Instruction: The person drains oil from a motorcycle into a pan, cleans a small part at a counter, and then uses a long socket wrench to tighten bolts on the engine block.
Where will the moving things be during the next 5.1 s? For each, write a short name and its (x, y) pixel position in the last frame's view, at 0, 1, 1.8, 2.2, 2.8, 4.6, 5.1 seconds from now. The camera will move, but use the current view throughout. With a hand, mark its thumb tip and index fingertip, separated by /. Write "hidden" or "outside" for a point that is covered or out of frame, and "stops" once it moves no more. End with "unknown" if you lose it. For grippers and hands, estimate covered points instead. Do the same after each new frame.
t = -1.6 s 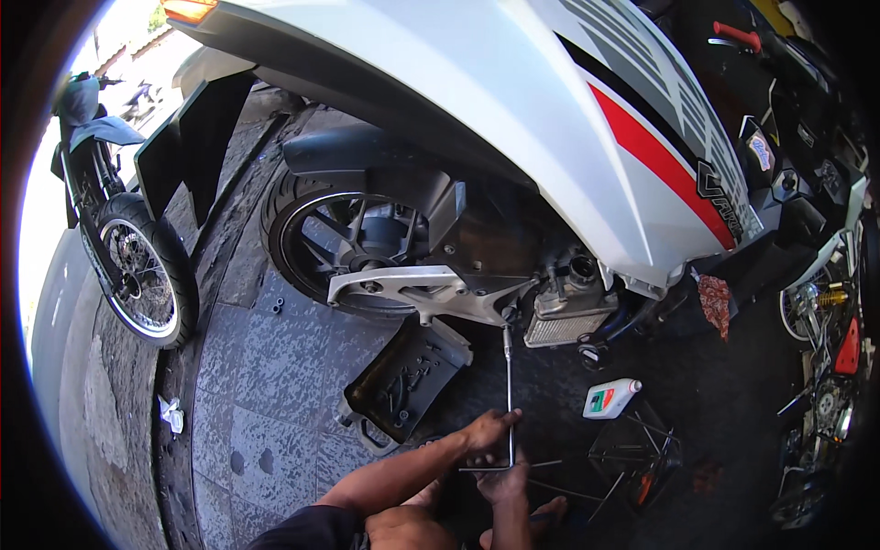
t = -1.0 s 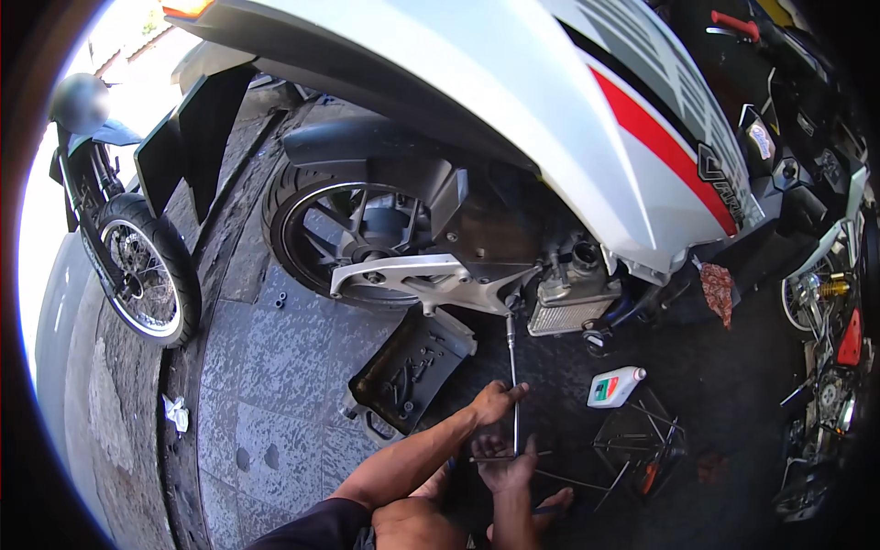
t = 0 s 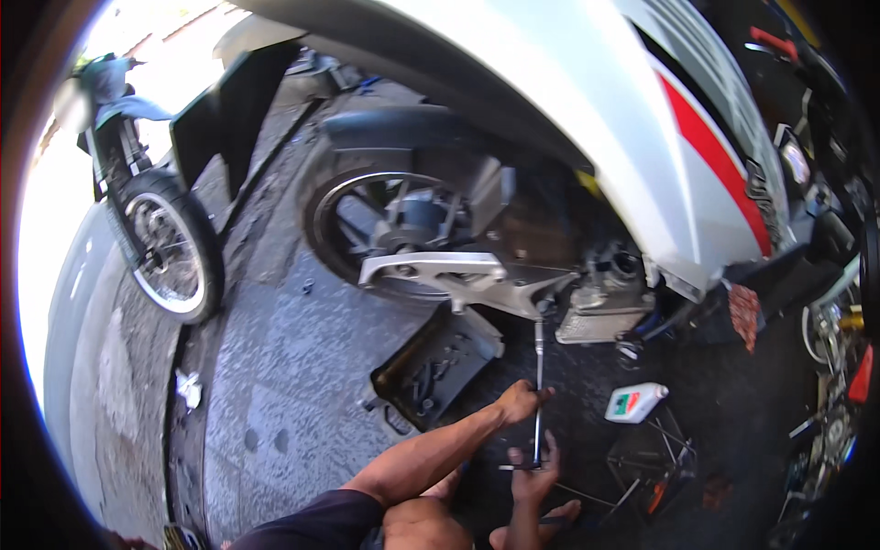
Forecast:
left hand: (555, 390)/(540, 407) (563, 381)/(556, 393) (550, 378)/(537, 397) (556, 374)/(543, 393) (552, 374)/(537, 393) (467, 412)/(484, 435) (597, 487)/(597, 471)
right hand: (526, 449)/(540, 434) (562, 451)/(582, 434) (546, 455)/(544, 451) (553, 449)/(547, 437) (529, 448)/(544, 433) (533, 473)/(548, 462) (536, 452)/(505, 443)

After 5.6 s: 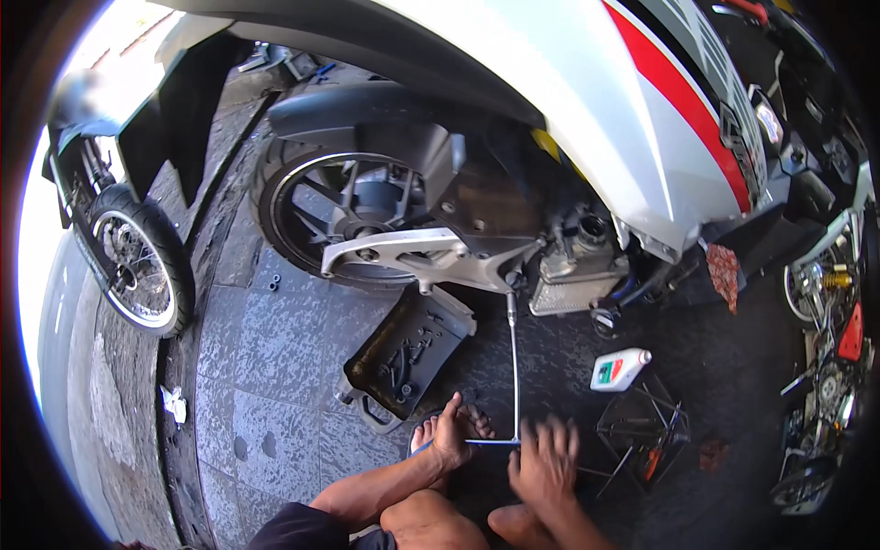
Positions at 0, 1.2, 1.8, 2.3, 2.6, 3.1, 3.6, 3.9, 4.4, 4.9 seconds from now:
chrome T-handle socket wrench: (516, 367) (512, 369) (519, 368) (516, 353) (503, 372) (490, 374) (507, 367) (503, 364) (513, 365) (518, 368)
chrome T-handle socket wrench: hidden hidden hidden hidden hidden hidden hidden (638, 483) (667, 467) (646, 465)
left hand: (457, 394)/(475, 417) (507, 449)/(483, 443) (472, 392)/(494, 423) (527, 400)/(531, 403) (508, 444)/(507, 439) (514, 435)/(496, 440) (522, 435)/(505, 439) (523, 437)/(514, 435) (524, 436)/(510, 439) (530, 439)/(506, 444)
right hand: (506, 450)/(523, 438) (520, 440)/(534, 433) (509, 426)/(529, 432) (503, 417)/(503, 411) (498, 439)/(517, 416) (620, 429)/(616, 434) (625, 454)/(625, 453) (631, 490)/(628, 491) (776, 454)/(749, 435) (789, 457)/(754, 438)

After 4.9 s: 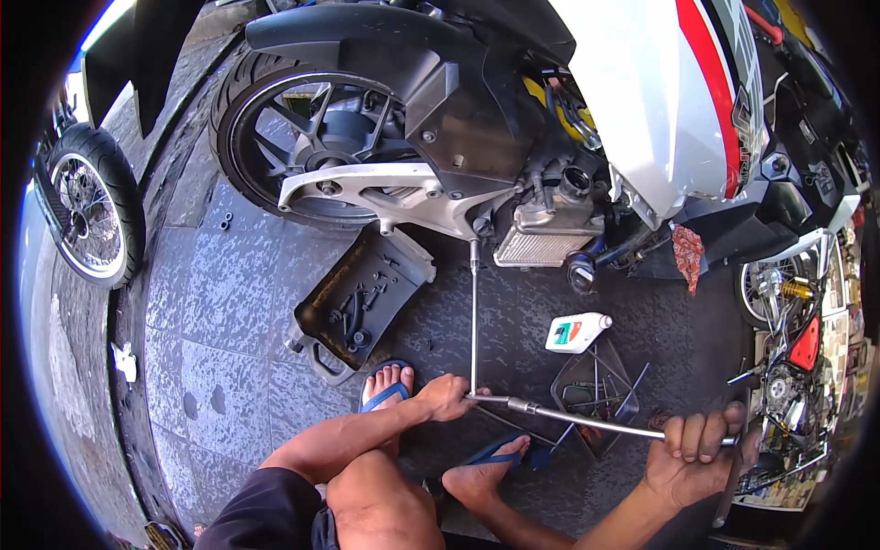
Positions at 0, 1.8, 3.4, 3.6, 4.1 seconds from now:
chrome T-handle socket wrench: (619, 428) (627, 391) (619, 392) (621, 397) (542, 420)
left hand: (486, 395)/(460, 400) (495, 377)/(485, 392) (490, 381)/(480, 384) (493, 379)/(488, 386) (485, 373)/(485, 384)
right hand: (760, 433)/(729, 408) (726, 334)/(725, 369) (705, 345)/(698, 369) (712, 335)/(715, 366) (599, 370)/(644, 402)

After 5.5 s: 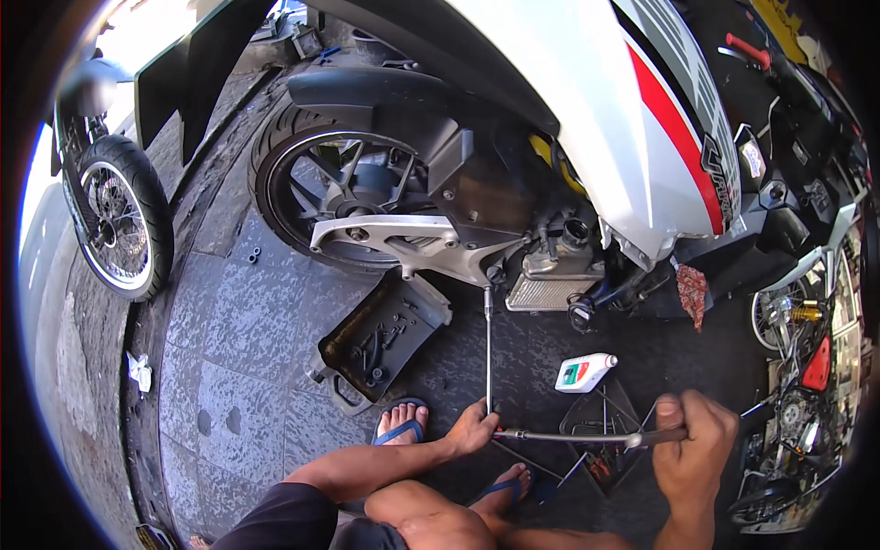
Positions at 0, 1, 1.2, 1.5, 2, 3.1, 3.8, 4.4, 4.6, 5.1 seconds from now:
chrome T-handle socket wrench: (490, 355) (480, 352) (483, 352) (493, 354) (479, 338) (482, 350) (491, 350) (488, 349) (483, 349) (464, 329)
chrome T-handle socket wrench: (584, 439) (383, 440) (382, 439) (385, 434) (476, 442) (609, 436) (504, 458) (408, 440) (407, 438) (597, 439)
left hand: (495, 415)/(496, 413) (488, 409)/(498, 417) (485, 408)/(495, 417) (490, 405)/(498, 418) (485, 404)/(490, 410) (486, 404)/(483, 413) (501, 404)/(507, 407) (498, 408)/(506, 410) (492, 407)/(499, 410) (460, 405)/(460, 407)
right hand: (659, 399)/(680, 425) (265, 450)/(277, 441) (268, 439)/(280, 429) (279, 414)/(292, 420) (467, 434)/(491, 439) (687, 391)/(686, 396) (537, 419)/(590, 436) (332, 430)/(342, 432) (320, 432)/(334, 423) (605, 418)/(616, 376)

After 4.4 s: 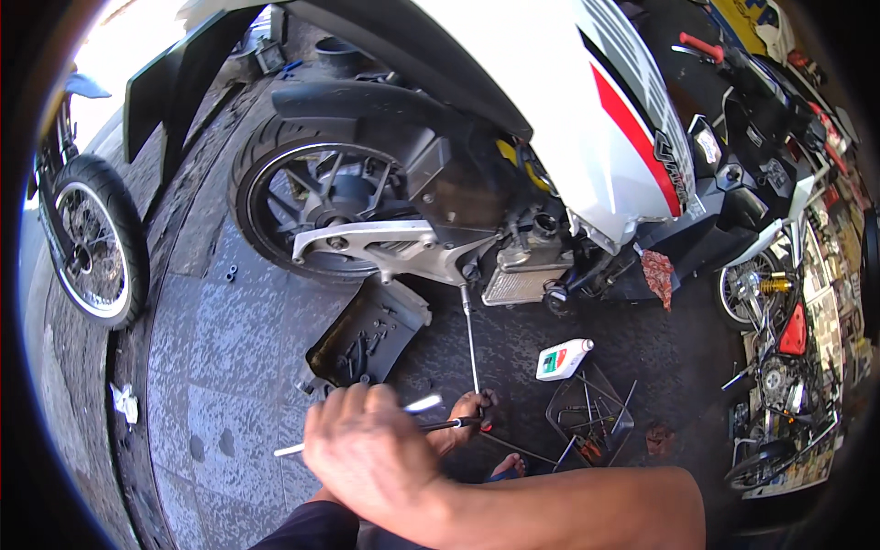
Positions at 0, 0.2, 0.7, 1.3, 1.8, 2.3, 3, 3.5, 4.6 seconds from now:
chrome T-handle socket wrench: (472, 346) (467, 347) (446, 330) (440, 342) (467, 357) (473, 347) (470, 347) (478, 354) (455, 330)
chrome T-handle socket wrench: (419, 428) (416, 427) (591, 404) (533, 405) (582, 423) (487, 452) (401, 420) (404, 435) (581, 397)
left hand: (487, 401)/(495, 403) (482, 401)/(489, 403) (449, 403)/(449, 406) (448, 415)/(443, 412) (479, 407)/(479, 410) (486, 402)/(491, 399) (480, 408)/(483, 404) (480, 412)/(484, 408) (475, 401)/(473, 405)
right hand: (346, 427)/(356, 428) (332, 432)/(345, 422) (595, 386)/(599, 347) (596, 381)/(590, 376) (623, 386)/(646, 396) (477, 437)/(541, 442) (347, 453)/(363, 434) (292, 455)/(310, 454) (594, 373)/(607, 377)

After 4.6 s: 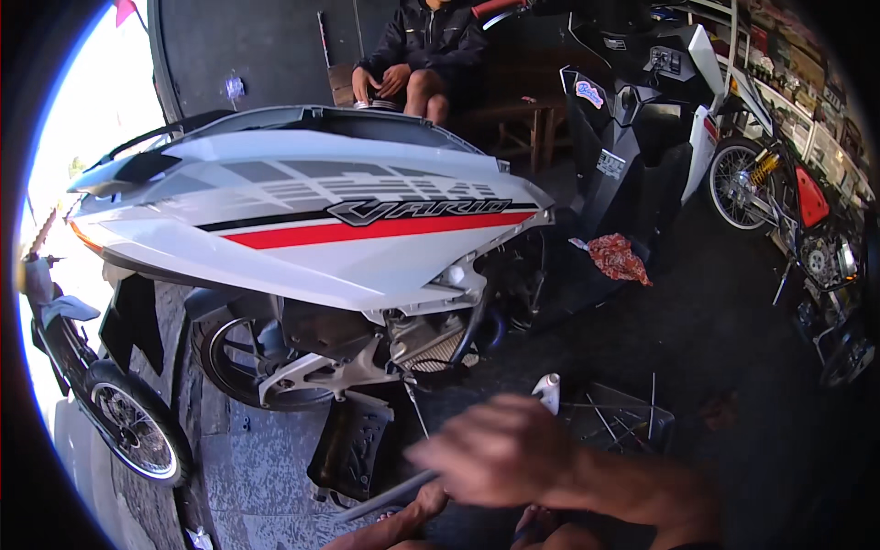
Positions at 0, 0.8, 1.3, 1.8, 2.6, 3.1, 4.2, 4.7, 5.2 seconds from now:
chrome T-handle socket wrench: (419, 417) (441, 435) (443, 426) (446, 421) (450, 423) (428, 427) (441, 428) (449, 424) (430, 435)
chrome T-handle socket wrench: (419, 481) (569, 443) (389, 502) (322, 501) (298, 502) (484, 464) (458, 480) (389, 481) (558, 451)
left hand: (461, 473)/(463, 476) (470, 478)/(467, 483) (472, 464)/(479, 467) (476, 461)/(483, 463) (479, 465)/(492, 463) (464, 475)/(468, 481) (471, 473)/(475, 472) (476, 465)/(481, 465) (461, 490)/(456, 486)
right hand: (435, 455)/(461, 454) (625, 370)/(626, 387) (392, 469)/(447, 483) (313, 477)/(337, 483) (276, 522)/(275, 509) (513, 426)/(507, 405) (492, 413)/(501, 397) (391, 420)/(410, 416) (625, 364)/(624, 386)

